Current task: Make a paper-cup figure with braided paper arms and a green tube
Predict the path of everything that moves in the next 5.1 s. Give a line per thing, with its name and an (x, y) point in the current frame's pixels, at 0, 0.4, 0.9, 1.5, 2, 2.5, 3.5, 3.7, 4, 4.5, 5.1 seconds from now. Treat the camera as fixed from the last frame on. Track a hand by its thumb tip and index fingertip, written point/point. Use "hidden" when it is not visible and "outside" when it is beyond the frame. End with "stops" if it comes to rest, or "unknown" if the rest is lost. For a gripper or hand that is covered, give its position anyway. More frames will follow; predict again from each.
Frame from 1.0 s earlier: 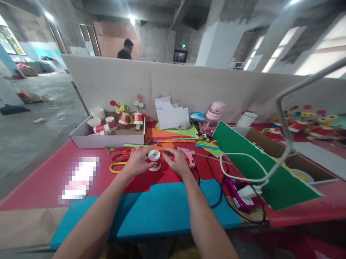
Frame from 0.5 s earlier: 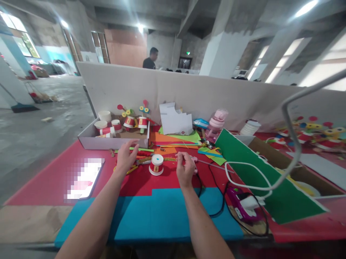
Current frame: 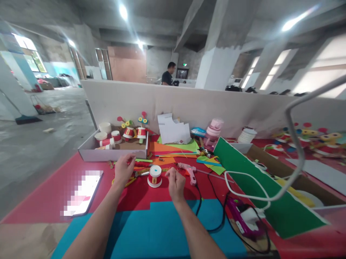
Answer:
braided paper strip: (150, 157) (150, 157) (151, 158) (151, 159) (156, 167) (155, 167) (161, 165) stops
left hand: (134, 157)/(136, 156) (153, 150)/(154, 153) (160, 154)/(160, 155) (152, 162)/(152, 157) (156, 169)/(156, 164) (157, 169)/(158, 166) (156, 168)/(155, 171) (157, 168)/(154, 172) (158, 168)/(153, 172) (157, 167)/(154, 172) (155, 167)/(154, 172)
right hand: (173, 169)/(167, 176) (169, 170)/(164, 176) (167, 169)/(163, 177) (165, 168)/(163, 168) (160, 170)/(160, 166) (160, 170)/(159, 167) (166, 167)/(165, 164) stops

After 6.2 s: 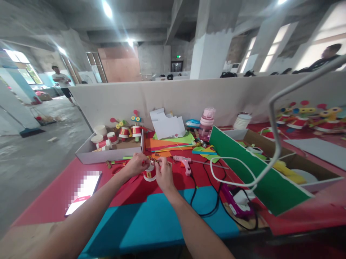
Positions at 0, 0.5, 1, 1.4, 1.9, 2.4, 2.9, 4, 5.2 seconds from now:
left hand: (148, 163)/(148, 166) (147, 163)/(148, 164) (142, 167)/(140, 168) outside (144, 170)/(146, 173) (149, 163)/(149, 166) stops

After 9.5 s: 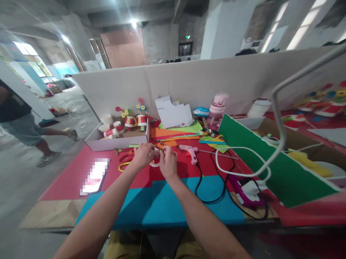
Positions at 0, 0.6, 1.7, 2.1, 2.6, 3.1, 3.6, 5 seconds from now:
braided paper strip: (159, 147) (159, 149) (160, 149) (159, 148) (160, 148) (159, 149) (157, 149) (146, 148)
left hand: (157, 154)/(154, 152) (157, 154)/(154, 153) (153, 151)/(152, 154) (152, 150)/(152, 151) (145, 208)/(149, 210) unknown
right hand: (162, 151)/(161, 150) (162, 151)/(161, 150) (162, 151)/(161, 150) (161, 151)/(161, 150) (161, 151)/(161, 150) (160, 152)/(160, 151) (159, 152)/(158, 149) (192, 151)/(196, 154)

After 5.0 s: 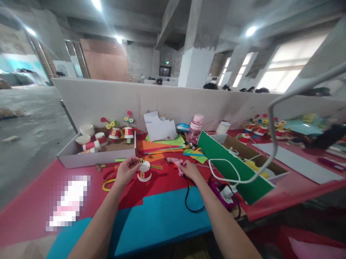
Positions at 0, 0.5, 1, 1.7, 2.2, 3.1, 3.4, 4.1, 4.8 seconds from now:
pink hot glue gun: (178, 163) (184, 158) (172, 159) (165, 162) (164, 162) (164, 162) (164, 162) (169, 160) (174, 158)
right hand: (179, 163)/(182, 166) (183, 158)/(184, 162) (171, 161)/(168, 163) (163, 167)/(162, 167) (162, 166)/(161, 167) (162, 167)/(161, 166) (162, 166)/(161, 166) (165, 165)/(165, 165) (170, 161)/(170, 163)

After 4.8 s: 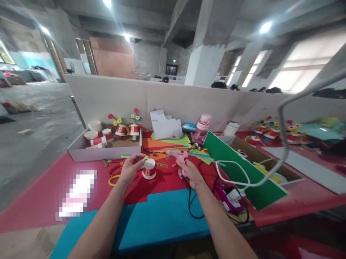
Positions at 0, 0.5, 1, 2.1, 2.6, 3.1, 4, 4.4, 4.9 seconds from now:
braided paper strip: (145, 158) (143, 156) (144, 156) (156, 156) (156, 156) (157, 156) (155, 161) (152, 161) (152, 162)
pink hot glue gun: (180, 158) (184, 160) stops
left hand: (146, 160)/(145, 157) (144, 158)/(143, 154) (145, 158)/(142, 154) (153, 160)/(157, 155) (153, 160)/(157, 155) (155, 160)/(158, 157) (151, 159)/(155, 157) (149, 159)/(152, 159) (149, 160)/(152, 159)
right hand: (177, 160)/(176, 162) (181, 158)/(184, 158) (146, 170)/(152, 161) (148, 169)/(154, 160) (148, 169)/(154, 160) (147, 169)/(154, 160) (148, 169)/(153, 159) (148, 167)/(152, 161) (150, 167)/(152, 161)

